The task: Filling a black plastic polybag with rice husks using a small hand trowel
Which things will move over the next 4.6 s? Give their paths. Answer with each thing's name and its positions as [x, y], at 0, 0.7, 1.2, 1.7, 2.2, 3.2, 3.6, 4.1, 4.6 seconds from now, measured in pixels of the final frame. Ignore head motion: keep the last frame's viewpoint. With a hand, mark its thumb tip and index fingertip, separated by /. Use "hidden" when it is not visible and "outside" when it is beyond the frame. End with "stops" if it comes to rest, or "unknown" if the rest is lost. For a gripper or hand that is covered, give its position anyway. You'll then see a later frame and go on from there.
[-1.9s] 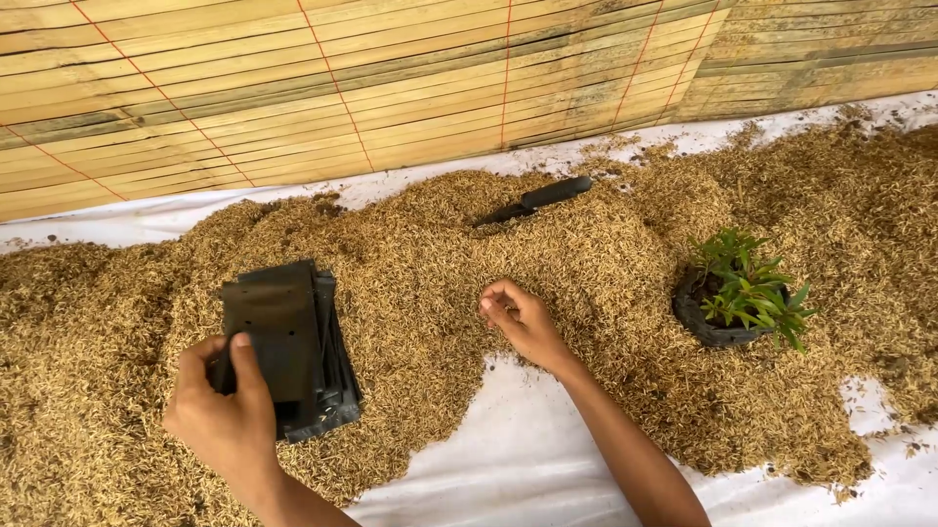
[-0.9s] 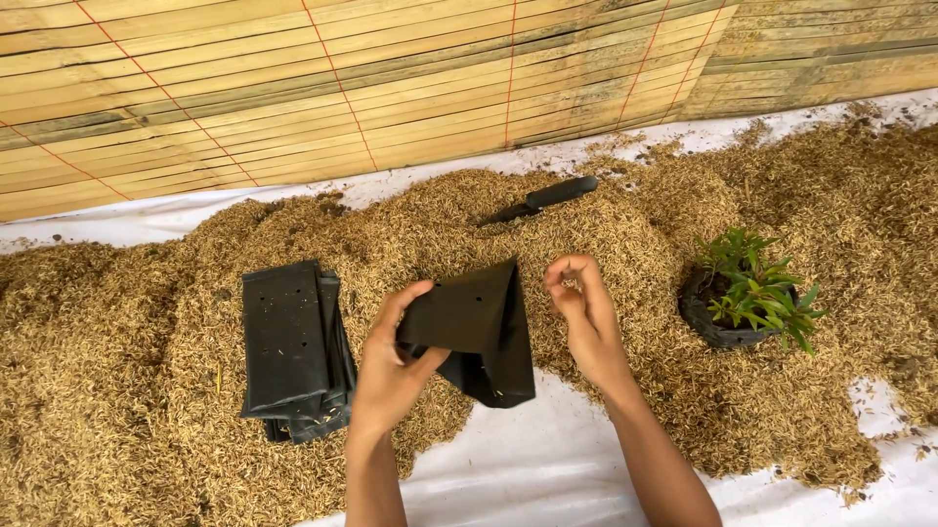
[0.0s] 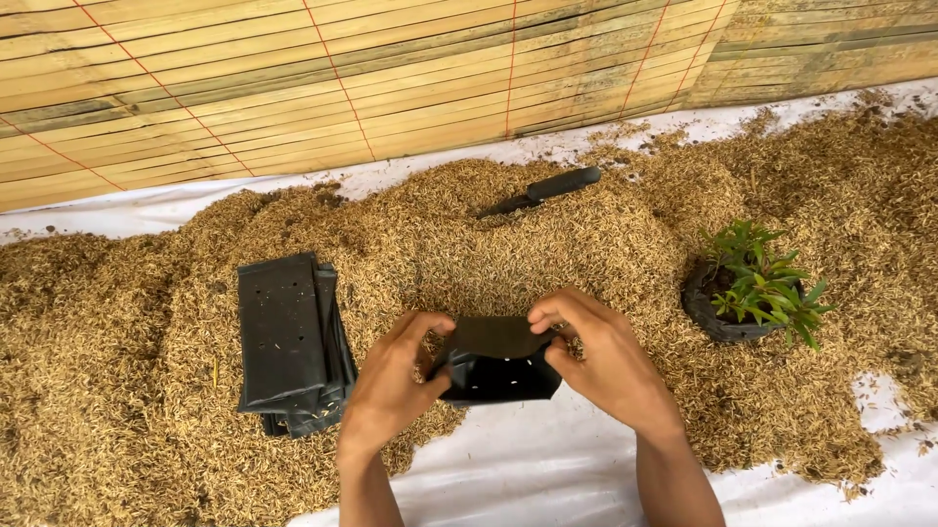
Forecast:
black plastic polybag: [495, 359] [508, 364] [507, 355] [509, 363] [516, 379] [512, 362] [515, 357] [502, 352] [505, 348]
left hand: [446, 377]/[452, 324] [491, 356]/[494, 334] [495, 373]/[499, 365] [525, 381]/[492, 417] [521, 400]/[529, 392] [538, 381]/[519, 394] [492, 356]/[490, 344] [459, 340]/[470, 327] [466, 340]/[467, 325]
right hand: [553, 346]/[532, 319] [550, 348]/[523, 328] [555, 351]/[522, 327] [556, 355]/[529, 329] [543, 360]/[517, 325] [556, 340]/[532, 308] [553, 326]/[533, 305] [520, 320]/[518, 289] [526, 248]/[519, 230]

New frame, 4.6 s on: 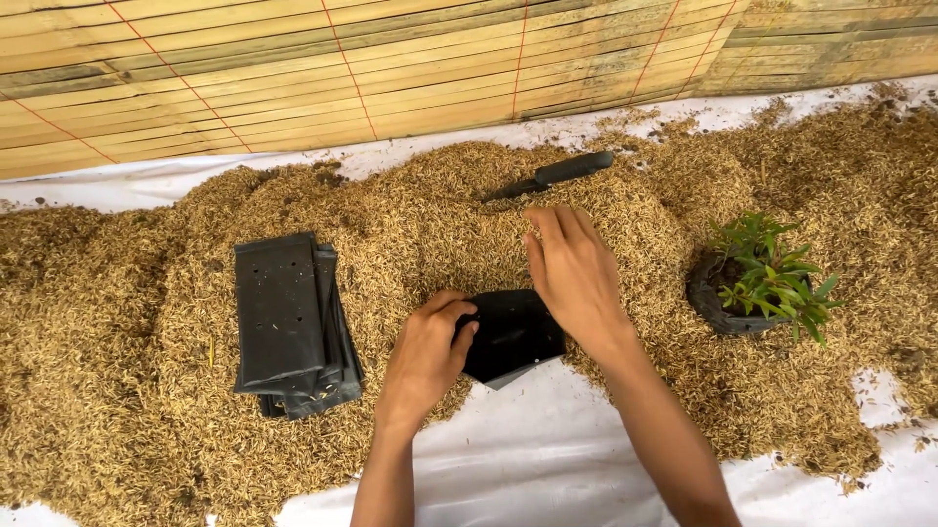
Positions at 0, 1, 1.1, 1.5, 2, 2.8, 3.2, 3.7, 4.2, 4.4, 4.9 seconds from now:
black plastic polybag: [510, 337] [502, 340] [500, 342] [499, 339] [502, 334] [496, 321] [501, 334] [502, 326] [504, 327] [505, 328] [507, 335]
small dark hand trowel: [545, 177] [562, 176] [590, 169] [702, 188] [639, 195] [634, 205] [601, 209] [588, 211] [610, 197] [598, 205] [541, 278]
left hand: [470, 327]/[472, 312] [463, 325]/[469, 312] [460, 322]/[468, 312] [458, 324]/[463, 308] [456, 325]/[466, 313] [446, 323]/[462, 298] [452, 325]/[468, 318] [460, 317]/[471, 306] stops
right hand: [535, 235]/[528, 216] [606, 178]/[600, 150] [623, 170]/[629, 145] [735, 192]/[760, 220] [648, 196]/[693, 220] [661, 197]/[659, 192] [616, 204]/[623, 197] [597, 207]/[614, 202] [623, 193]/[642, 196] [613, 202]/[631, 201] [553, 274]/[569, 260]

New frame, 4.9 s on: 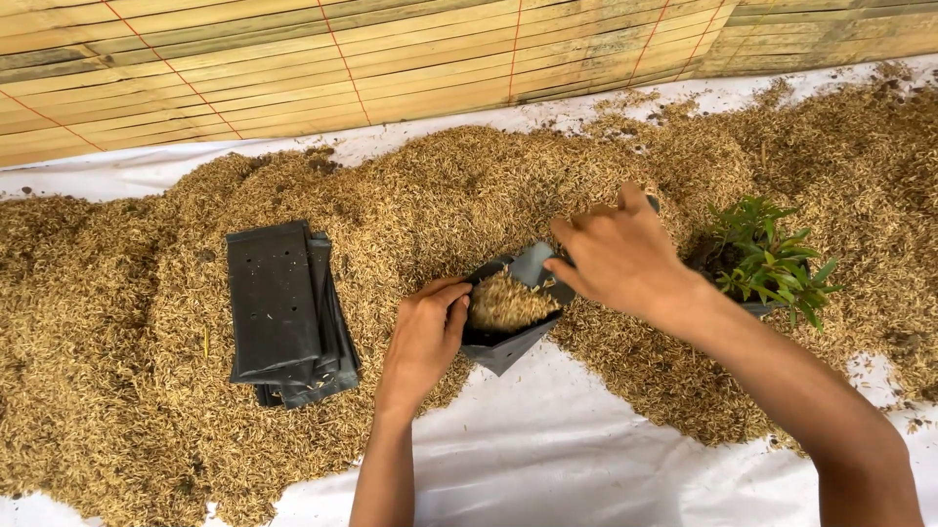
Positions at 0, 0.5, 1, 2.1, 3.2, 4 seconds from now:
small dark hand trowel: [542, 263] [548, 257] [643, 212] [580, 212] [583, 215] [540, 263]
right hand: [555, 260]/[571, 245] [575, 235]/[598, 227] [679, 210]/[695, 220] [595, 205]/[607, 202] [605, 202]/[615, 201] [564, 240]/[588, 231]

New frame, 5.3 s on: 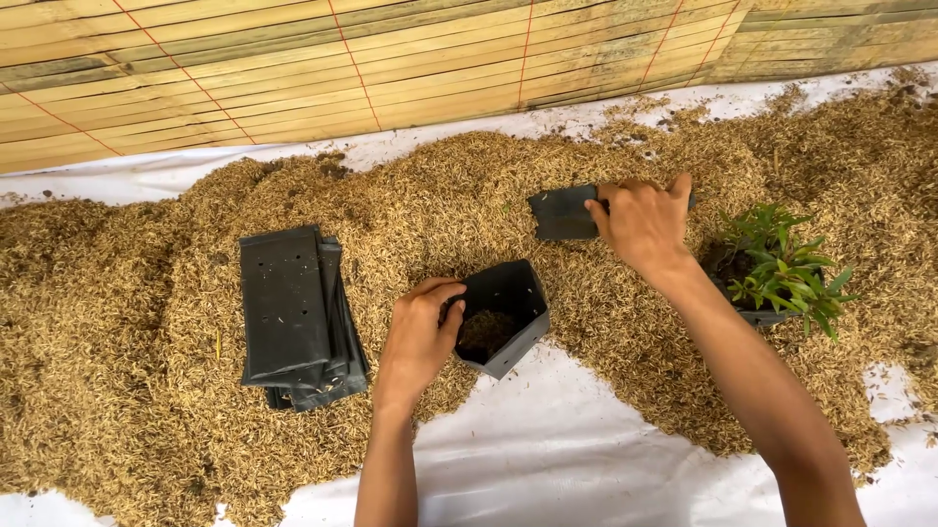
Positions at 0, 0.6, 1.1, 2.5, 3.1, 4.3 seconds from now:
black plastic polybag: [500, 318] [500, 316] [502, 315] [508, 329] [504, 339] [502, 355]
small dark hand trowel: [576, 212] [561, 214] [564, 210] [565, 278] [674, 256] [528, 320]
left hand: [455, 309]/[465, 290] [458, 306]/[467, 287] [458, 310]/[471, 292] [462, 325]/[475, 302] [478, 353]/[494, 304] [473, 356]/[490, 297]
right hand: [597, 203]/[606, 199] [575, 207]/[580, 203] [582, 202]/[586, 201] [586, 271]/[592, 256] [636, 288]/[635, 265] [528, 334]/[522, 327]

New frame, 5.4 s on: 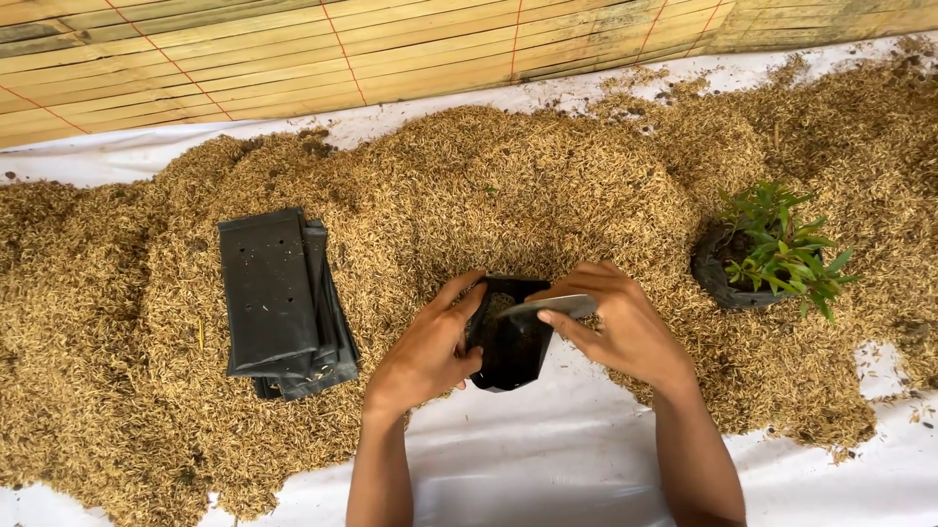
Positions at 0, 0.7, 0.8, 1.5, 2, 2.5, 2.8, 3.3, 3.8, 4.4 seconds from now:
black plastic polybag: [509, 337] [513, 344] [515, 345] [515, 344] [519, 346] [519, 347] [522, 350] [535, 353] [530, 348] [530, 347]
small dark hand trowel: [542, 307] [541, 317] [543, 326] [547, 313] [539, 327] [527, 340] [535, 345] [550, 332] stops
left hand: [474, 359]/[485, 300] [482, 341]/[488, 305] [487, 337]/[489, 305] [471, 340]/[488, 306] [484, 339]/[484, 301] [479, 319]/[489, 304] [471, 314]/[492, 299] [486, 355]/[507, 343] [493, 337]/[496, 321] [489, 329]/[493, 307]
right hand: [542, 318]/[539, 305] [547, 325]/[538, 315] [547, 334]/[540, 325] [554, 319]/[541, 308] [553, 325]/[529, 314] [535, 334]/[509, 325] [543, 352]/[523, 343] [558, 340]/[546, 331] [563, 333]/[547, 317] [553, 331]/[536, 317]

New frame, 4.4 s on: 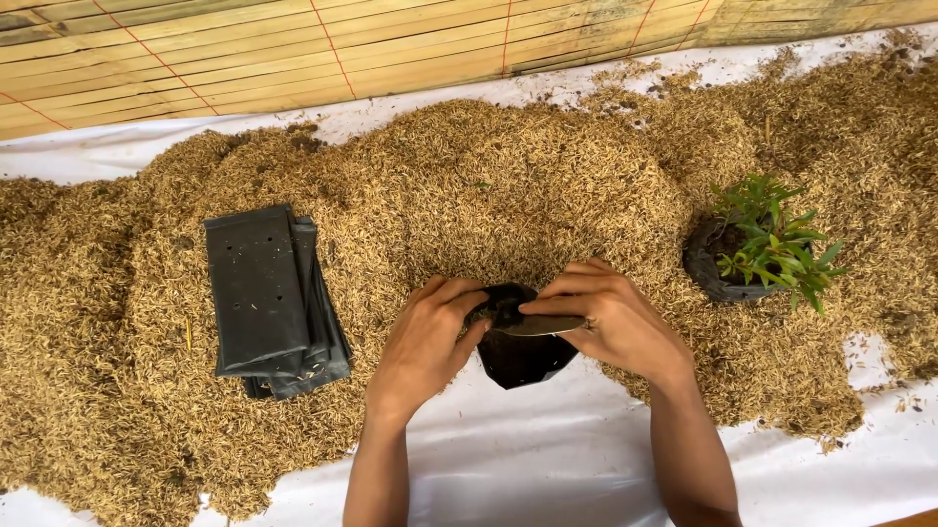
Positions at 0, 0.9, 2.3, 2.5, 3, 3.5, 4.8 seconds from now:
small dark hand trowel: [538, 324] [526, 339] [539, 325] [539, 329] [544, 325] [544, 325] [527, 342]
left hand: [481, 324]/[485, 301] [475, 326]/[483, 303] [473, 324]/[477, 294] [474, 325]/[478, 293] [481, 318]/[495, 291] [485, 318]/[496, 286] [479, 318]/[489, 298]
right hand: [545, 325]/[528, 311] [535, 338]/[513, 326] [548, 327]/[526, 316] [546, 325]/[521, 315] [553, 327]/[531, 316] [557, 330]/[535, 316] [529, 341]/[517, 337]

